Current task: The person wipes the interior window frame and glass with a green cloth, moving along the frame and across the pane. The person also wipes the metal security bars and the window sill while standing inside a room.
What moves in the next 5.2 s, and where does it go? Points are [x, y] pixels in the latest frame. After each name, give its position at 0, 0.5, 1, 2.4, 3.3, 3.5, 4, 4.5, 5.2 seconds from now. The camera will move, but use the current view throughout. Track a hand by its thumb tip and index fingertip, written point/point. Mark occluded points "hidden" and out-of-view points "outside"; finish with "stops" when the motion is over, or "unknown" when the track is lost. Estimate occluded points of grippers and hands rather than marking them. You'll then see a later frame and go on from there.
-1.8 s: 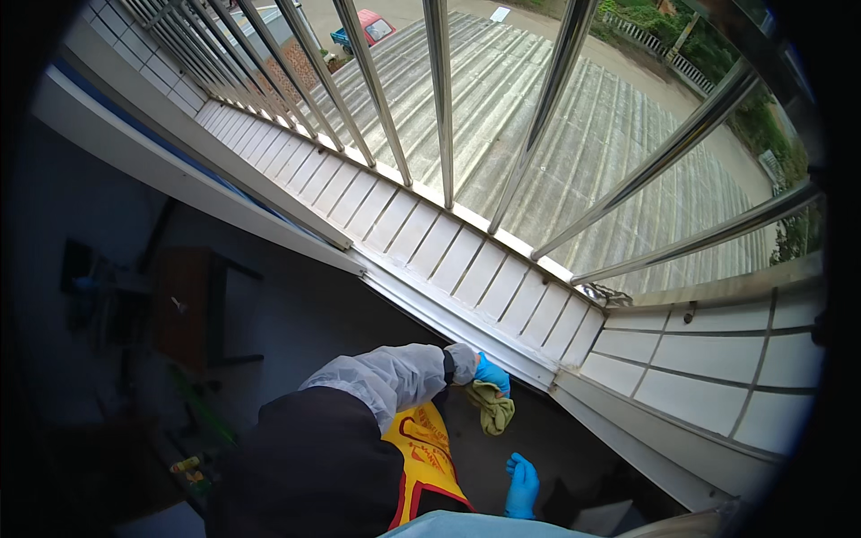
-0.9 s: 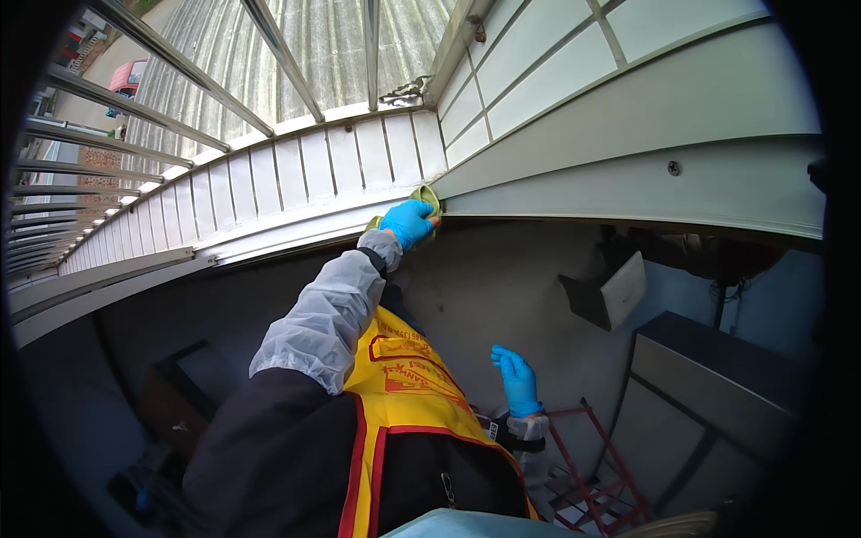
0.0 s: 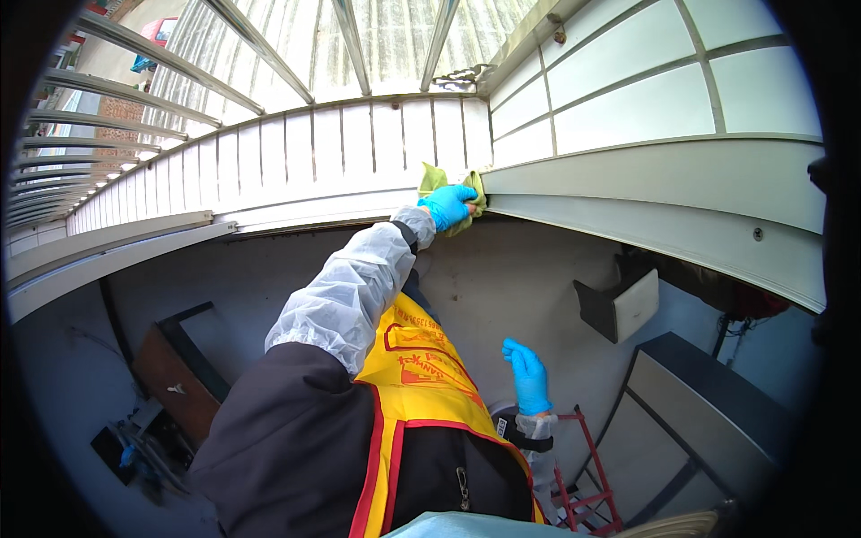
green cloth: [452, 196] [384, 94] [463, 148] [299, 314] hidden outside hidden hidden hidden
left hand: [471, 204]/[471, 192] [396, 105]/[399, 89] [467, 170]/[480, 166] [295, 288]/[295, 296] unknown
right hand: [515, 355]/[511, 343] [495, 334]/[491, 323] [486, 336]/[483, 327] [510, 335]/[505, 325] [498, 295]/[491, 283] [490, 281]/[484, 269] [477, 273]/[470, 262] [504, 288]/[497, 278] [493, 274]/[485, 263]

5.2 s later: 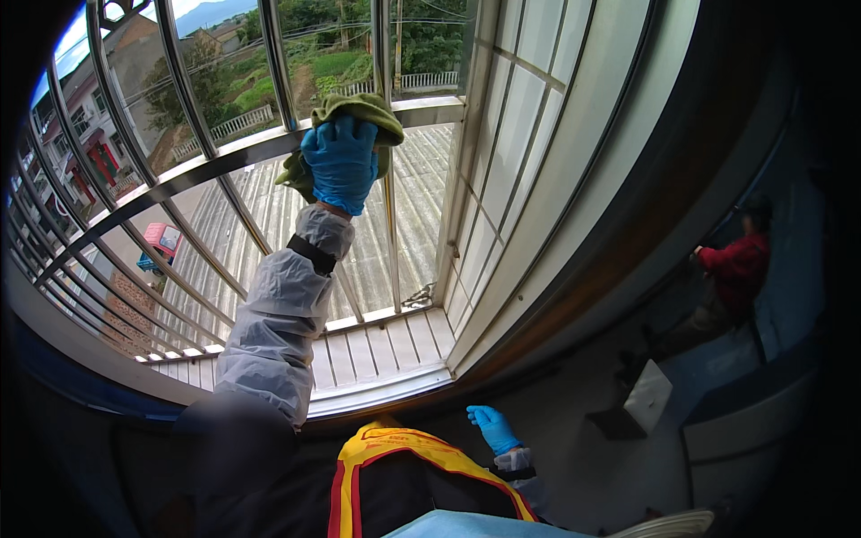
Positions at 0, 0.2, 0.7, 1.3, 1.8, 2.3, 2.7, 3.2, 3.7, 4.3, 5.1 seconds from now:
green cloth: [347, 132] [447, 115] [435, 118] [399, 140] [397, 114] [432, 120] outside [479, 135] [571, 156] [492, 397] [571, 219]
left hand: [371, 144]/[368, 125] [458, 125]/[465, 112] [439, 85]/[439, 72] [399, 136]/[394, 130] [411, 102]/[400, 100] [444, 108]/[443, 100] outside [490, 151]/[497, 127] [599, 66]/[594, 34] [463, 417]/[499, 383] [355, 355]/[375, 363]
right hand: [476, 413]/[469, 409] [505, 423]/[498, 418] [524, 447]/[519, 442] [532, 461]/[526, 455] [525, 438]/[518, 434] [530, 443]/[524, 439] [534, 436]/[528, 432] [532, 443]/[526, 437] [520, 460]/[514, 454] [477, 411]/[512, 362] [541, 221]/[540, 177]

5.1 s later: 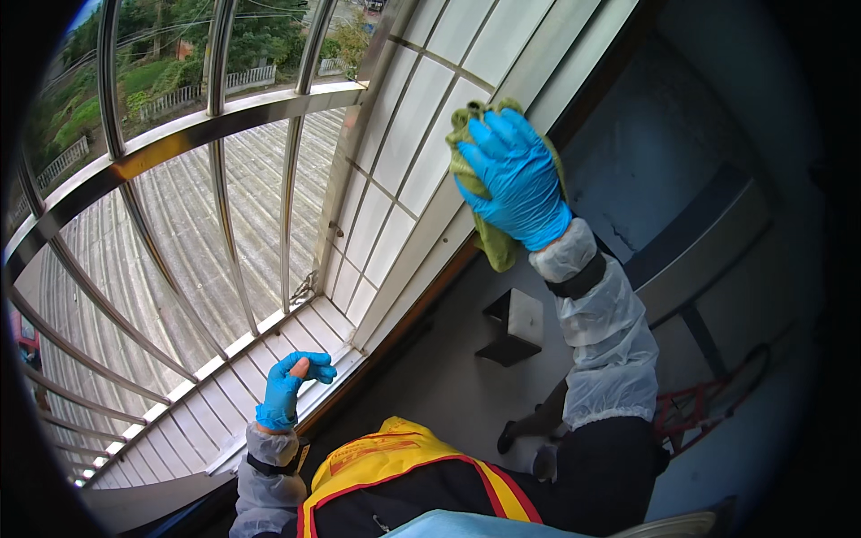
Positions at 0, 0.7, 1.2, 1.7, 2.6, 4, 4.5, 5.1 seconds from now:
green cloth: [492, 172] [461, 201] [323, 332] [236, 181] [147, 214] hidden [76, 191] hidden
left hand: [305, 359]/[323, 360] [255, 400]/[272, 398] [250, 423]/[261, 419] [255, 459]/[262, 450] [210, 504]/[196, 489] unknown
right hand: [464, 178]/[466, 144] [460, 205]/[451, 177] [323, 308]/[317, 289] [216, 96]/[229, 96] [159, 201]/[121, 197] unknown

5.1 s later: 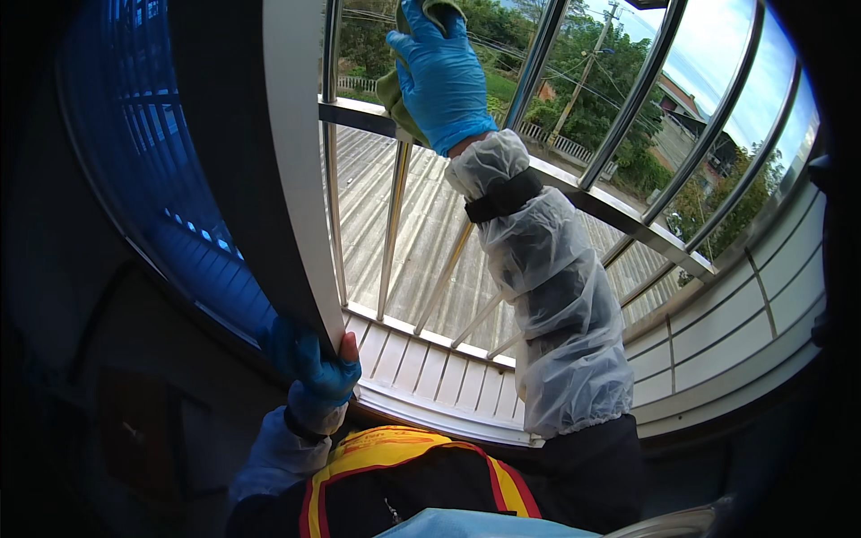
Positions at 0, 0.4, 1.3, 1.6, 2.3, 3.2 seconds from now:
green cloth: [410, 74] [407, 111] [392, 118] [284, 89] hidden [388, 421]
left hand: [354, 339]/[310, 322] [359, 341]/[315, 324] [354, 344]/[302, 324] [356, 348]/[310, 326] [334, 372]/[292, 358] [295, 417]/[278, 396]
right hand: [400, 55]/[396, 30] [352, 115]/[350, 106] [354, 143]/[340, 136] [242, 114]/[237, 108] [283, 141]/[291, 132] [384, 403]/[384, 403]

